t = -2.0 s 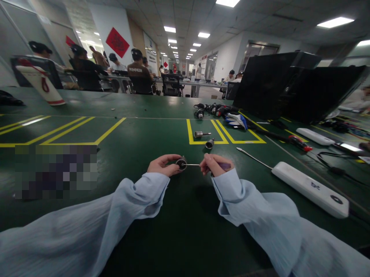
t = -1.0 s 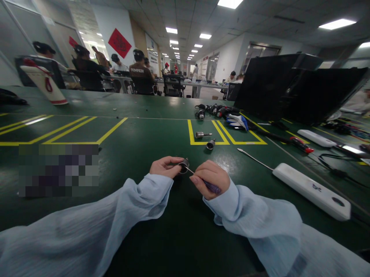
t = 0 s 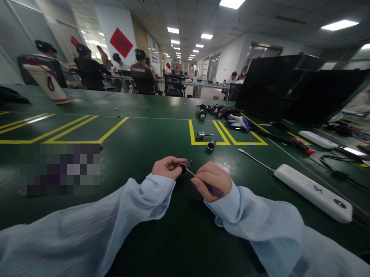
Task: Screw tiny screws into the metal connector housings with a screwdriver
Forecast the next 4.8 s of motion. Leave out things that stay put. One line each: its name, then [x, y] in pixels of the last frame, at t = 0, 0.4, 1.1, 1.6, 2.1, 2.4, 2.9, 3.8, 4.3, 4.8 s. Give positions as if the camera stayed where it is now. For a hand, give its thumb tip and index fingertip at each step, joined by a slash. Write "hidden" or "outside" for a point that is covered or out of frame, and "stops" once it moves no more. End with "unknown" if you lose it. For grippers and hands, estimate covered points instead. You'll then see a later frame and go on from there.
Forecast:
purple-handled screwdriver: [206, 185] [205, 186] [203, 189] [200, 191] [201, 190] [201, 190] [201, 189] [203, 190] [204, 170] [196, 158]
metal connector housing: [182, 169] [183, 169] [183, 169] [184, 169] [182, 168] [183, 168] [184, 169] [183, 169] [165, 144] [155, 129]
right hand: [194, 181]/[194, 185] [192, 181]/[193, 186] [191, 184]/[193, 188] [188, 185]/[192, 189] [189, 184]/[191, 188] [189, 184]/[191, 188] [191, 183]/[193, 186] [192, 184]/[193, 189] [195, 166]/[194, 169] [189, 159]/[187, 160]

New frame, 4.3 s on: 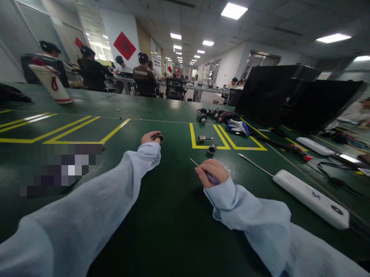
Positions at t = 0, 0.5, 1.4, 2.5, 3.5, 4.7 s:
purple-handled screwdriver: [206, 173] [198, 161] [200, 152] [184, 177] [181, 178] [180, 177]
metal connector housing: [168, 147] [157, 131] [164, 162] [160, 167] [163, 172] [160, 171]
right hand: [198, 170]/[197, 172] [191, 162]/[189, 163] [201, 155]/[195, 157] [185, 172]/[183, 176] [179, 173]/[177, 179] [181, 173]/[179, 178]

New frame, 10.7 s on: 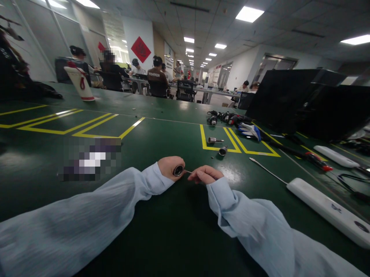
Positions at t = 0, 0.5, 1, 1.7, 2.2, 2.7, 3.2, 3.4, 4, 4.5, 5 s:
purple-handled screwdriver: [197, 174] [197, 175] [197, 176] [197, 174] [198, 173] [197, 175] [196, 172] [196, 175] [197, 182] [198, 181] [196, 184]
metal connector housing: [178, 170] [179, 171] [178, 172] [178, 169] [178, 170] [177, 169] [176, 166] [177, 167] [175, 163] stops
right hand: [195, 172]/[192, 177] [196, 172]/[191, 179] [198, 170]/[196, 176] [198, 170]/[193, 178] [199, 169]/[196, 175] [197, 170]/[195, 175] [198, 169]/[194, 174] [193, 172]/[188, 178] [188, 181]/[184, 184] [189, 179]/[186, 184] [187, 182]/[183, 185]

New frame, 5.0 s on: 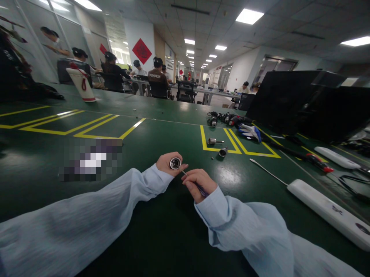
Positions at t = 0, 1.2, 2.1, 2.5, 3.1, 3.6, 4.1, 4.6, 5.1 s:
purple-handled screwdriver: [197, 185] [202, 171] [229, 151] [232, 148] [228, 145] [222, 148] [213, 152] [203, 156] [198, 161]
metal connector housing: [175, 163] [178, 164] hidden hidden hidden hidden hidden [197, 143] [197, 143]
metal connector housing with dark end: [223, 153] [223, 153] [221, 152] [222, 153] [223, 148] [217, 142] [211, 146] [197, 161] [187, 170]
left hand: [189, 167]/[180, 166] [187, 166]/[185, 169] [189, 157]/[189, 160] [205, 148]/[204, 148] [212, 148]/[213, 142] [209, 146]/[211, 140] [207, 152]/[207, 143] [197, 170]/[194, 159] [192, 176]/[189, 167]
right hand: [187, 183]/[184, 186] [206, 161]/[205, 171] [234, 142]/[231, 154] [224, 147]/[227, 144] [220, 146]/[226, 144] [222, 138]/[222, 139] [217, 142]/[217, 143] [198, 160]/[201, 156] [191, 169]/[194, 162]

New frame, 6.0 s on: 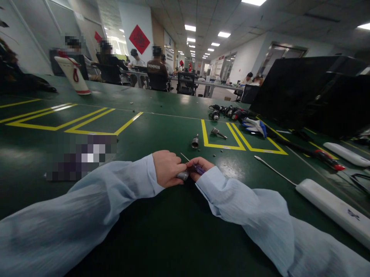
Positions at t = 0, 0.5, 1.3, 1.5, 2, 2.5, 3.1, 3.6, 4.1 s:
purple-handled screwdriver: [194, 166] [194, 166] [195, 163] [197, 149] [174, 134] [185, 134] [208, 142] [204, 155] [207, 153]
metal connector housing: [195, 142] [195, 142] [195, 142] [195, 142] [174, 143] [187, 142] [210, 146] [207, 145] [207, 145]
metal connector housing with dark end: [182, 176] [179, 175] [168, 170] [166, 170] [165, 170] [165, 170] [163, 171] [169, 168] [173, 172]
left hand: [181, 182]/[182, 171] [177, 178]/[180, 170] [166, 170]/[169, 166] [163, 172]/[166, 165] [161, 173]/[166, 165] [161, 173]/[166, 165] [157, 175]/[165, 167] [165, 173]/[170, 161] [169, 176]/[174, 165]
right hand: [190, 173]/[188, 167] [190, 175]/[187, 168] [188, 169]/[187, 164] [193, 152]/[191, 150] [175, 144]/[169, 138] [188, 144]/[181, 143] [211, 146]/[203, 147] [201, 158]/[195, 155] [204, 157]/[198, 151]

